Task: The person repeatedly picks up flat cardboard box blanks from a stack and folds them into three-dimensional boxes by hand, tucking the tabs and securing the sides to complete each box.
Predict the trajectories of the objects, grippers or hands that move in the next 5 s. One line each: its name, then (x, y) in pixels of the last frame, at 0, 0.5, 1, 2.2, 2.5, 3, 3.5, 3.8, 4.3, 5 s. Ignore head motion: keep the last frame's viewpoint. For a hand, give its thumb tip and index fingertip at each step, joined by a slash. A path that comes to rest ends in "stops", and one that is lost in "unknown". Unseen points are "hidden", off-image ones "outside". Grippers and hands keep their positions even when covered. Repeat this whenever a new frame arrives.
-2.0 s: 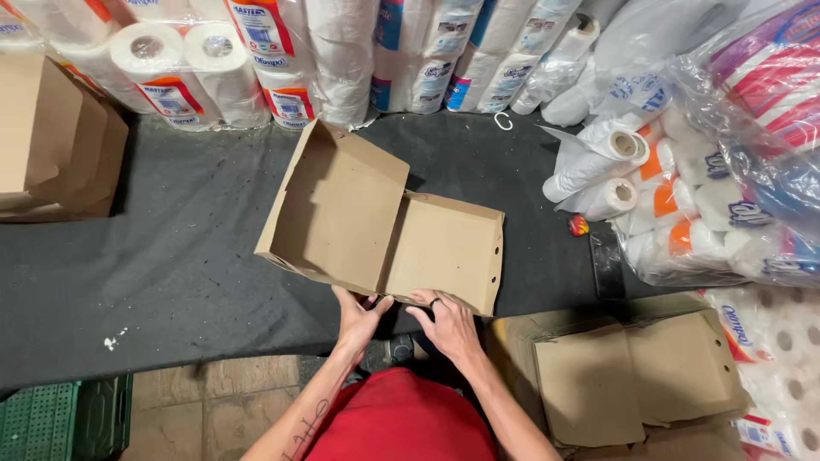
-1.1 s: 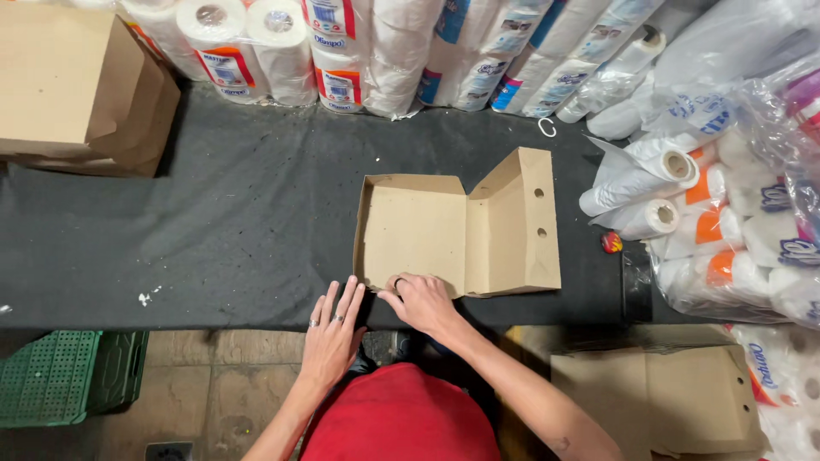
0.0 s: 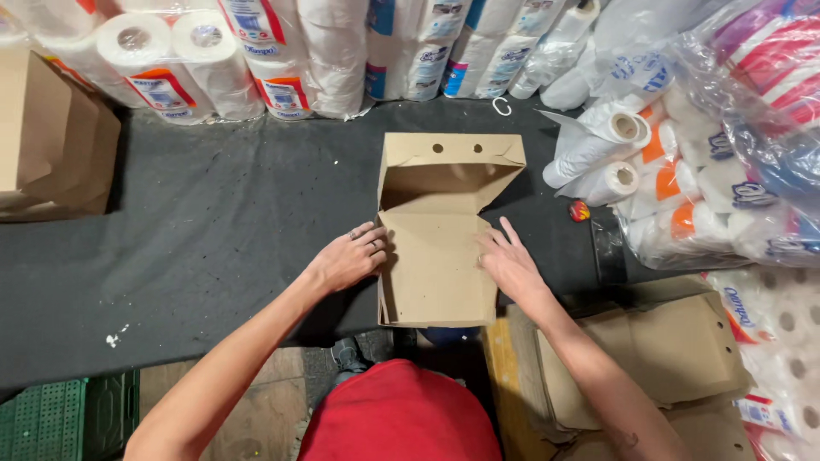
brown cardboard clamshell box: (441, 228) (382, 210) (384, 218) (382, 231) (382, 228) (383, 208) (364, 174) (363, 174) (361, 173) (370, 214)
left hand: (375, 268)/(381, 255) (407, 286)/(395, 279) (370, 268)/(370, 265) (297, 275)/(293, 275) (255, 284)/(237, 260) (350, 338)/(330, 310) (346, 317)/(359, 299) (300, 312)/(320, 294) (297, 305)/(302, 294) (451, 338)/(444, 334)
right hand: (484, 272)/(483, 270) (439, 313)/(445, 310) (480, 322)/(480, 319) (402, 322)/(416, 327) (464, 265)/(471, 272) (467, 201)/(473, 188) (396, 297)/(404, 287) (407, 293)/(410, 289) (425, 301)/(425, 300) (404, 374)/(407, 358)

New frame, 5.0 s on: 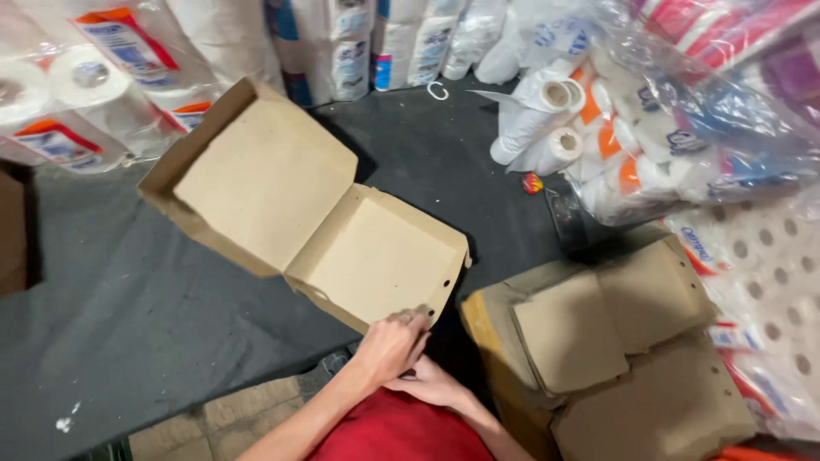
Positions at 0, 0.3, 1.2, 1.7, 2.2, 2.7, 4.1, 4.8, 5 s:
brown cardboard clamshell box: (315, 228) (373, 258) (591, 329) (598, 320) (644, 305) (629, 312) (623, 309) (612, 312) (610, 313)
left hand: (425, 335)/(417, 332) (515, 341)/(515, 330) (475, 348)/(486, 336) (452, 344)/(455, 334) (460, 347)/(463, 335) (453, 348)/(459, 335) (434, 342)/(434, 328) (436, 342)/(435, 328) (441, 343)/(436, 330)
right hand: (384, 381)/(386, 363) (431, 352)/(411, 342) (672, 356)/(695, 360) (674, 345)/(678, 345) (548, 297)/(565, 273) (552, 312)/(578, 295) (540, 297)/(553, 296) (597, 355)/(640, 360) (588, 376)/(623, 363)

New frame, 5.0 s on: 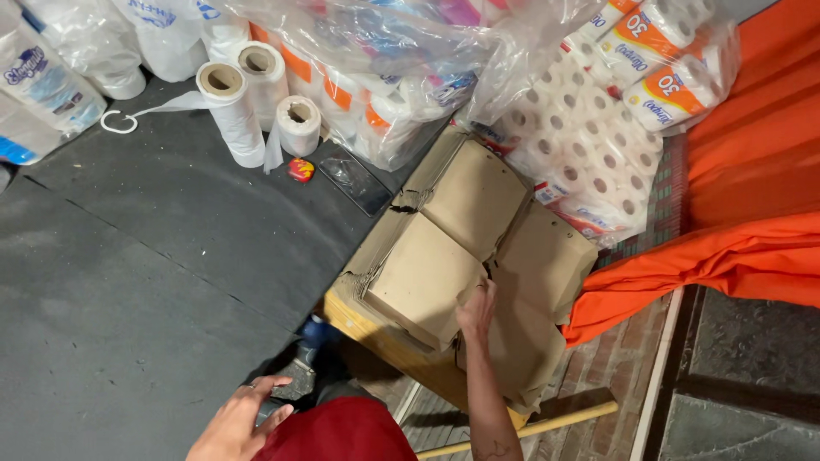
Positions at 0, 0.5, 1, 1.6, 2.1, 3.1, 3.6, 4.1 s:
brown cardboard clamshell box: (452, 238) (437, 248) (416, 272) (433, 252) (426, 264) (397, 302) stops
left hand: (293, 402)/(292, 381) (262, 434)/(262, 410) outside outside outside outside outside outside
right hand: (463, 303)/(482, 274) (384, 306)/(406, 249) (380, 326)/(391, 302) (411, 310)/(410, 316) (404, 326)/(395, 304) (374, 314)/(374, 294) unknown

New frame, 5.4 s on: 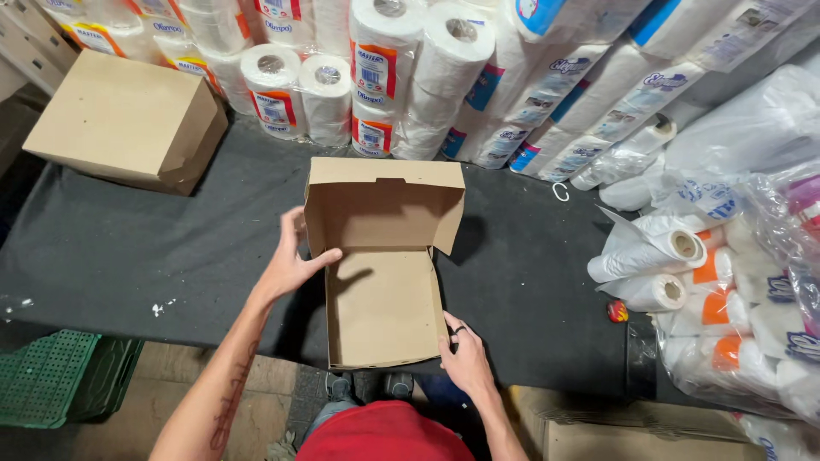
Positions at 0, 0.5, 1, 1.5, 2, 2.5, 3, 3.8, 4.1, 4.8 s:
brown cardboard clamshell box: (383, 256) (396, 274) (414, 284) (426, 281) (474, 283) (467, 280) (465, 292) (434, 264) stops
left hand: (335, 250)/(306, 216) (365, 310)/(344, 288) (406, 348)/(406, 332) (405, 349)/(398, 341) (368, 359)/(365, 326) (373, 366)/(370, 326) (357, 295)/(368, 289) (434, 332)/(428, 326) (427, 330)/(425, 327) (377, 314)/(372, 308)
right hand: (446, 338)/(445, 312) (463, 323)/(472, 298) (426, 347)/(428, 350) (460, 348)/(455, 345) (453, 351)/(439, 337) (383, 329)/(390, 334) (418, 364)/(408, 371) (473, 369)/(483, 363) (476, 361)/(478, 361) (466, 334)/(471, 331)

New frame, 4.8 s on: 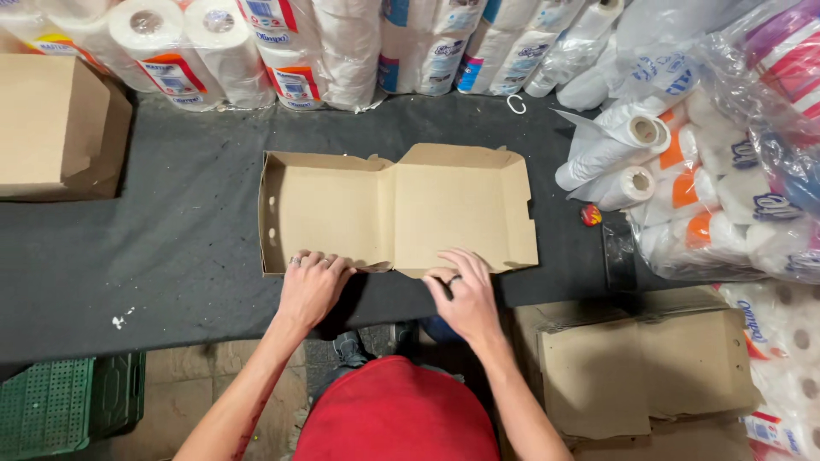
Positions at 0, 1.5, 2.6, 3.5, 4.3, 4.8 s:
brown cardboard clamshell box: (395, 213) (389, 187) (378, 153) (400, 244) (616, 388) (625, 378)
left hand: (347, 275)/(340, 270) (367, 334)/(344, 298) (320, 284)/(333, 275) (509, 350)/(508, 347) (484, 373)/(495, 360) (471, 363)/(463, 349)
right hand: (437, 273)/(441, 270) (465, 193)/(477, 207) (426, 276)/(426, 275) (434, 364)/(438, 351) outside (703, 421)/(707, 422)

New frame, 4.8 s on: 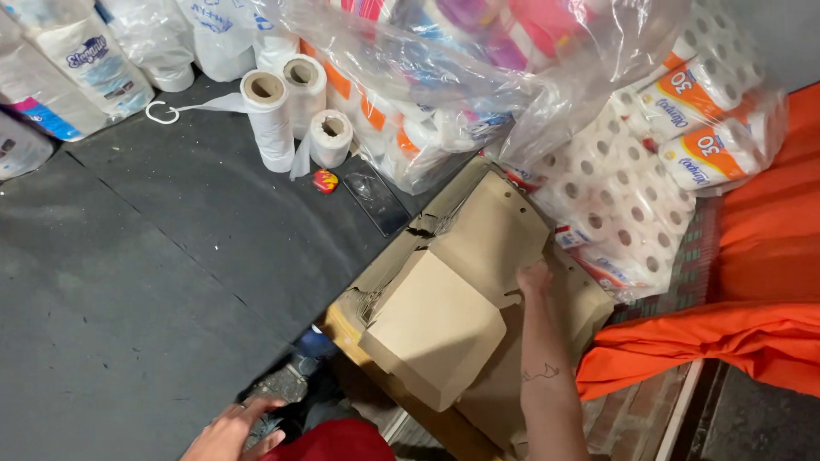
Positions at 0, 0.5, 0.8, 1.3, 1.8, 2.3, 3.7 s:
left hand: (288, 426)/(287, 405) (299, 409)/(296, 393) (301, 409)/(298, 387) (293, 420)/(293, 398) (265, 446)/(270, 417) (253, 447)/(261, 417) (248, 444)/(249, 424)
right hand: (525, 271)/(529, 267) (504, 274)/(516, 272) (391, 320)/(406, 284) (405, 344)/(398, 344) (407, 361)/(391, 326) (433, 371)/(428, 359) (407, 273)/(432, 246)

